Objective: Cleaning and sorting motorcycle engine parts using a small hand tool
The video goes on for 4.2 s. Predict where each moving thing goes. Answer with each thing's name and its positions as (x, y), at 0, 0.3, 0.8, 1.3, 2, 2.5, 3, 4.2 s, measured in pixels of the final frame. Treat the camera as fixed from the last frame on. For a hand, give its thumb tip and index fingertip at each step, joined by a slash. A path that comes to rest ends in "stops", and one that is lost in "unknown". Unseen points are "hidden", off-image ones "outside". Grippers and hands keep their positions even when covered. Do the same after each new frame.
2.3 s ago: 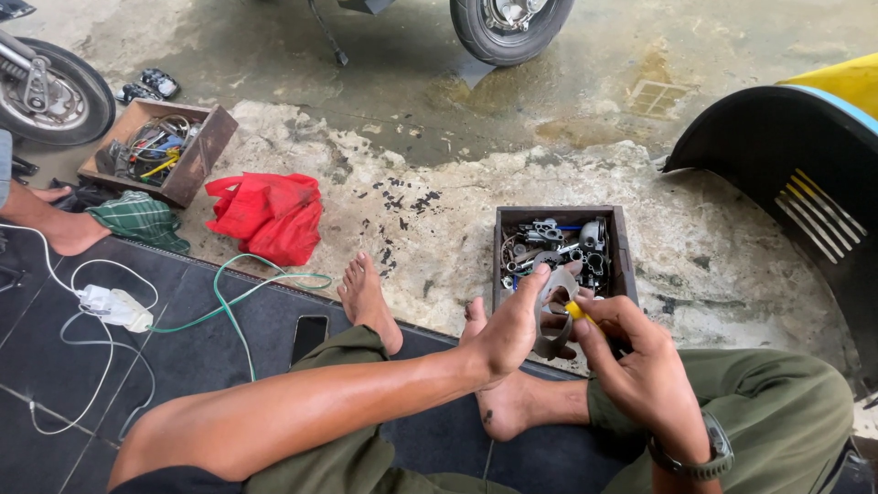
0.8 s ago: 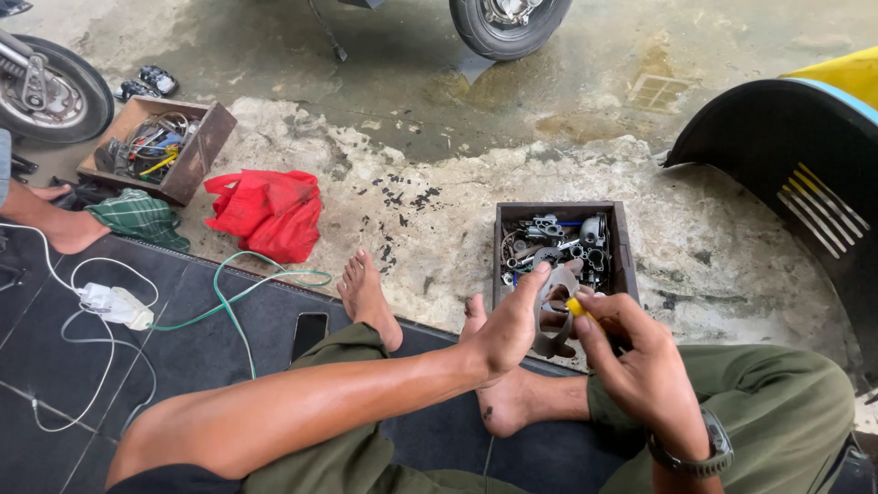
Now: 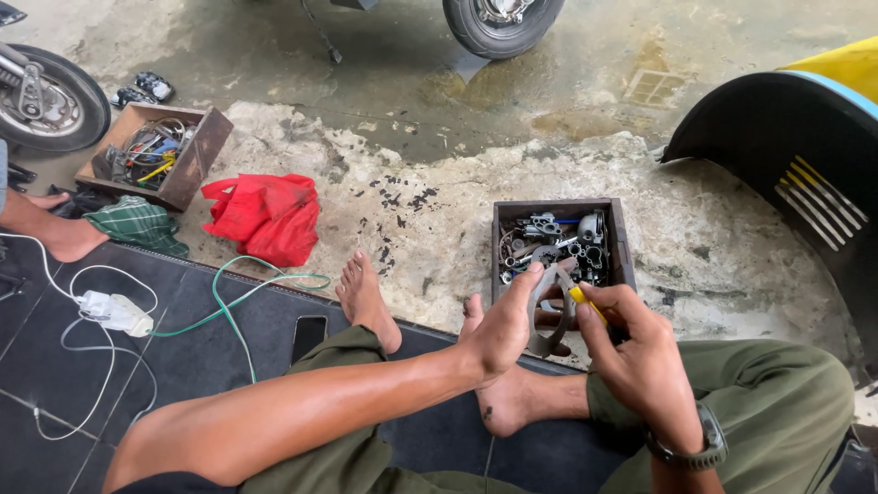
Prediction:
left hand: (533, 265)/(573, 260) (534, 264)/(578, 263) (529, 266)/(571, 262) (532, 262)/(573, 261) (531, 260)/(582, 285) (532, 262)/(571, 260) (529, 265)/(565, 260) (530, 263)/(574, 273)
right hand: (582, 312)/(581, 302) (580, 313)/(577, 300) (572, 320)/(570, 307) (572, 321)/(572, 308) (568, 324)/(567, 310) (573, 318)/(573, 305) stops

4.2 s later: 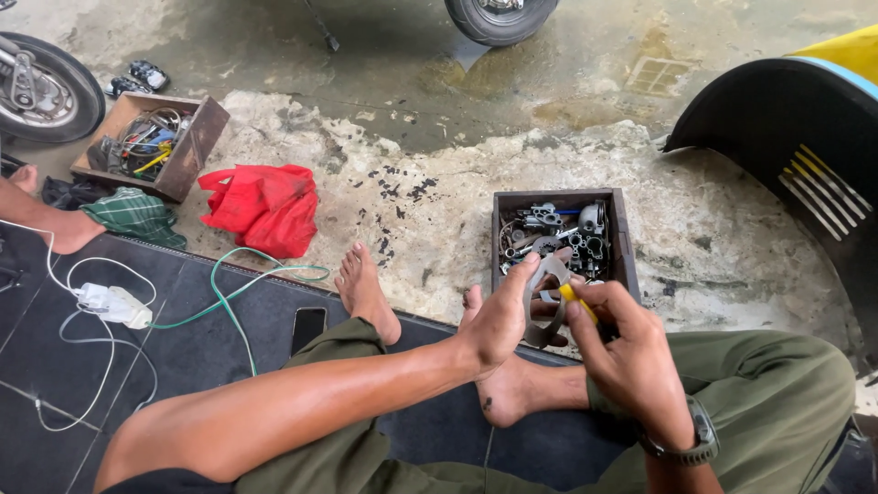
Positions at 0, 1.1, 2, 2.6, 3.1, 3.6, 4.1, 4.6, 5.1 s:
yellow utility knife: (573, 298) (569, 307) (572, 306) (569, 305) (578, 300) (578, 301) (572, 316) (572, 318) (583, 311)
left hand: (531, 255)/(575, 265) (534, 254)/(583, 275) (533, 257)/(580, 261) (534, 254)/(581, 264) (536, 264)/(571, 247) (530, 255)/(575, 250) stops
right hand: (572, 310)/(572, 297) (564, 321)/(563, 306) (566, 319)/(569, 303) (566, 319)/(569, 305) (575, 313)/(577, 300) (572, 312)/(574, 299) (566, 326)/(569, 313) (564, 328)/(567, 314) (574, 318)/(579, 303)

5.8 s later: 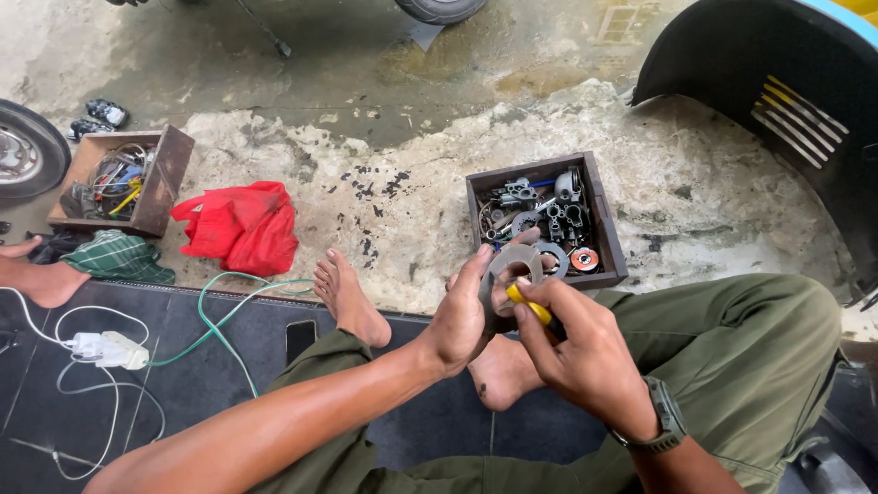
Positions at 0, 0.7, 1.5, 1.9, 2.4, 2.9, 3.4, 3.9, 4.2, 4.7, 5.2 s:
grey metal clutch ring plate: (512, 285) (515, 299) (524, 321) (526, 327) (518, 319) (529, 319) (512, 299) (516, 287) (518, 278) (504, 285) (510, 282)
yellow utility knife: (528, 302) (537, 317) (558, 340) (556, 344) (552, 338) (548, 332) (540, 307) (535, 286) (535, 279) (539, 270) (538, 270)
left hand: (487, 247)/(536, 233) (496, 263)/(542, 241) (502, 274)/(551, 287) (502, 280)/(558, 286) (493, 280)/(539, 291) (514, 272)/(564, 288) (494, 267)/(535, 248) (504, 244)/(537, 253) (504, 233)/(539, 246) (485, 254)/(518, 260) (494, 245)/(530, 255)
right hand: (520, 312)/(522, 302) (528, 328)/(528, 317) (544, 350)/(546, 337) (545, 355)/(548, 345) (540, 348)/(540, 335) (538, 338)/(538, 331) (529, 312)/(531, 310) (522, 294)/(527, 288) (527, 286)/(529, 282) (530, 275)/(534, 274) (533, 278)/(537, 277)

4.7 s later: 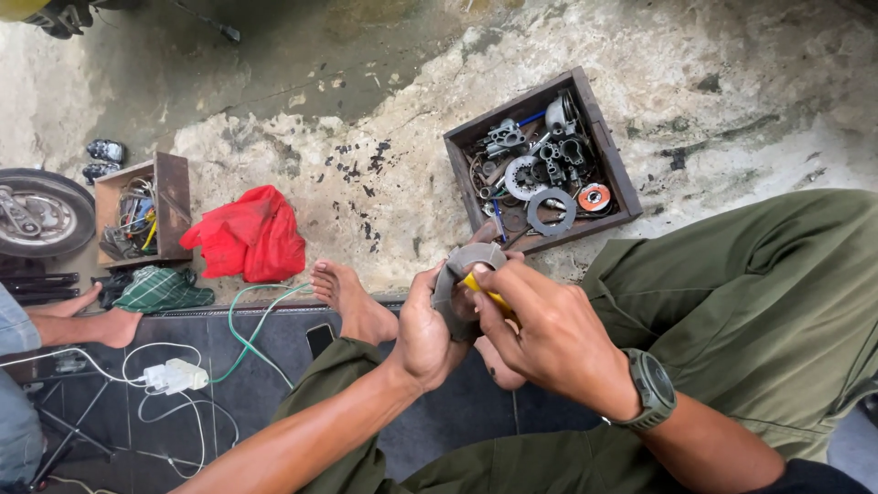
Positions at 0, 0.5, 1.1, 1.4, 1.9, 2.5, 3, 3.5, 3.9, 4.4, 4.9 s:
grey metal clutch ring plate: (471, 288) (469, 292) (467, 292) (467, 293) (465, 295) (466, 299) (465, 287) (466, 282) (432, 284) (463, 240) (522, 271)
yellow utility knife: (484, 288) (483, 288) (482, 287) (487, 287) (481, 290) (485, 288) (488, 285) (478, 291) (456, 314) (488, 274) (517, 321)
left hand: (442, 257)/(481, 256) (443, 253)/(485, 256) (444, 257)/(483, 258) (440, 264)/(485, 254) (433, 262)/(488, 257) (435, 261)/(484, 262) (434, 256)/(484, 232) (428, 252)/(475, 222) (386, 247)/(442, 209) (383, 264)/(443, 239) (480, 310)/(499, 293)
right hand: (474, 297)/(478, 294) (478, 299)/(483, 296) (474, 298)/(481, 295) (478, 297)/(484, 294) (475, 299)/(484, 303) (478, 297)/(484, 296) (481, 298)/(483, 279) (474, 303)/(475, 279) (436, 352)/(430, 294) (470, 301)/(456, 253) (497, 335)/(503, 292)

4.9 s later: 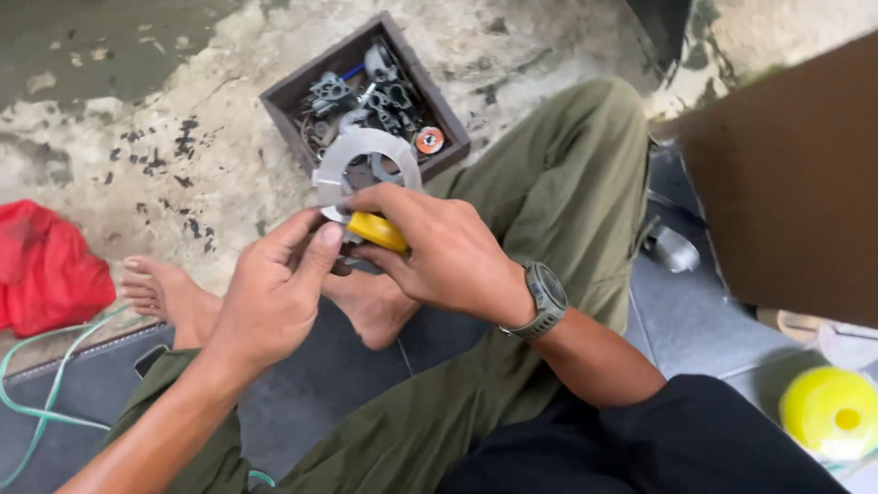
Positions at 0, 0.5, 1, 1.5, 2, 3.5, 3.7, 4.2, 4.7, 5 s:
grey metal clutch ring plate: (368, 178) (364, 163) (265, 166) (223, 189) (165, 187) (187, 117) (167, 94) (269, 60) (362, 143) (375, 162)
yellow utility knife: (376, 231) (749, 184) (651, 212) (652, 191) (643, 189) (237, 49) (261, 15) outside (373, 110) (409, 86)
left hand: (334, 230)/(351, 211) (318, 208)/(342, 194) (221, 223)/(244, 201) (186, 245)/(221, 226) (127, 246)/(163, 224) (187, 152)/(222, 132) (162, 138)/(206, 118) (276, 115)/(298, 106) (346, 151)/(345, 155) (316, 165)/(295, 166)
right hand: (360, 253)/(353, 203) (723, 167)/(753, 205) (636, 241)/(662, 225) (622, 233)/(659, 200) (617, 222)/(651, 203) (228, 118)/(248, 122) (230, 88)/(277, 99) (297, 38)/(301, 16) (371, 143)/(387, 133) (405, 106)/(421, 95)

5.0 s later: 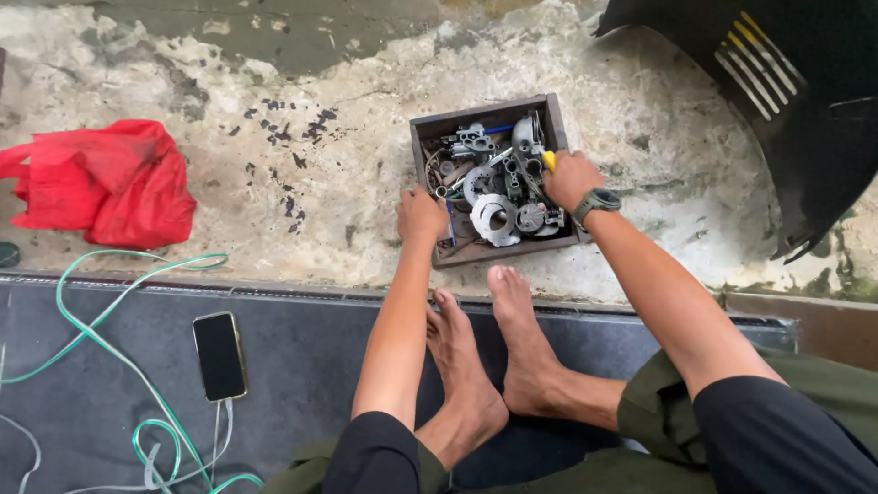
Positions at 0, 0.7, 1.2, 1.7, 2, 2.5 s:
grey metal clutch ring plate: (494, 217) (493, 214) (536, 173) (665, 300) (662, 338) (670, 419)
yellow utility knife: (550, 161) (565, 159) (665, 94) (848, 209) (818, 278) (792, 370)
dark wooden box of engine parts: (495, 180) (499, 180) (549, 134) (694, 243) (694, 287) (694, 381)
left hand: (441, 198)/(417, 189) (432, 192)/(427, 201) (439, 146)/(437, 129) (559, 217)/(544, 214) (573, 265)/(554, 262) (597, 361)/(577, 358)
right hand: (540, 177)/(557, 172) (551, 167)/(575, 173) (638, 128)/(673, 137) (827, 232)/(876, 232) (804, 283)/(828, 311) (780, 385)/(797, 388)

